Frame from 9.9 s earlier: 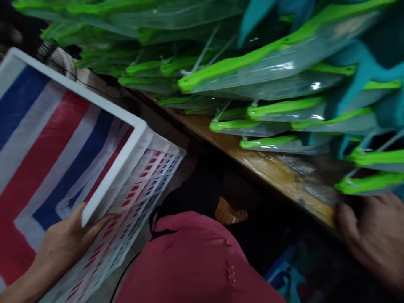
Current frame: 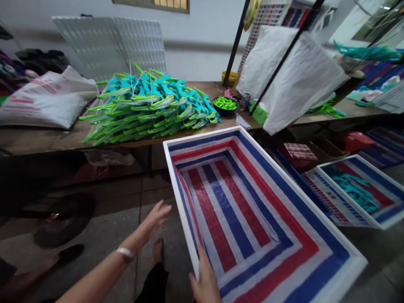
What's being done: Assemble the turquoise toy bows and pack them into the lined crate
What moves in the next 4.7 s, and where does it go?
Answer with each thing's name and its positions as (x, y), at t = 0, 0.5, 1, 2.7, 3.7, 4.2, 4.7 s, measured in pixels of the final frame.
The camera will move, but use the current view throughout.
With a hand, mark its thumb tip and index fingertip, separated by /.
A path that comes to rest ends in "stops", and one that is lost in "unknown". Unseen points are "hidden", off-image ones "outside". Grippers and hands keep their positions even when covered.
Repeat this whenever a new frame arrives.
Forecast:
white crate with striped liner: (249, 215) (249, 191) (230, 196) stops
turquoise toy bow: hidden hidden hidden (78, 40) hidden hidden (217, 198)
turquoise toy bow: hidden hidden hidden hidden (216, 39) (348, 183) (283, 221)
turquoise toy bow: hidden hidden hidden hidden (221, 36) (366, 191) (283, 233)
left hand: (172, 203)/(167, 198) (192, 192)/(189, 180) (140, 150)/(146, 150) (78, 39)/(86, 49) unknown

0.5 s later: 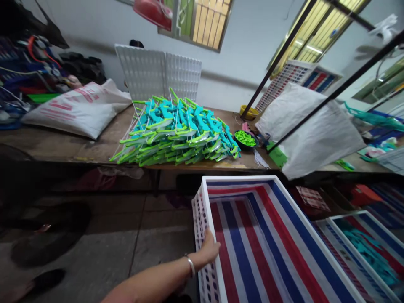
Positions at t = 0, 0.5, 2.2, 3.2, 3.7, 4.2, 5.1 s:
white crate with striped liner: (268, 244) (245, 245) stops
turquoise toy bow: hidden hidden (143, 79) hidden hidden (235, 248) (214, 249)
turquoise toy bow: hidden hidden hidden (272, 108) outside outside (226, 255)
turquoise toy bow: hidden hidden hidden (279, 108) outside outside (230, 252)
left hand: (221, 247)/(214, 226) (176, 191)/(178, 188) (144, 79)/(146, 86) unknown

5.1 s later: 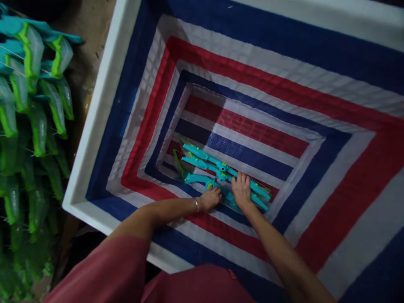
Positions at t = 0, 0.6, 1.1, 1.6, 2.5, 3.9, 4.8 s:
turquoise toy bow: (223, 167) (215, 173) (222, 160) (228, 155) (224, 162) hidden hidden
left hand: (219, 196)/(220, 194) (211, 191)/(216, 190) (210, 179)/(217, 174) (208, 167)/(213, 161) (210, 168)/(216, 163) outside outside
right hand: (236, 180)/(234, 178) (228, 188)/(223, 180) (235, 168)/(234, 161) (239, 164)/(238, 157) (235, 165)/(233, 164) outside unknown

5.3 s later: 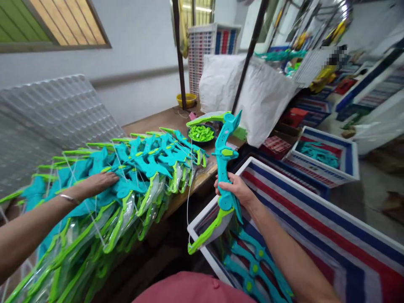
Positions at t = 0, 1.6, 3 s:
turquoise toy bow: (225, 157) outside outside
right hand: (218, 182)/(217, 178) (178, 301)/outside outside/(193, 284)

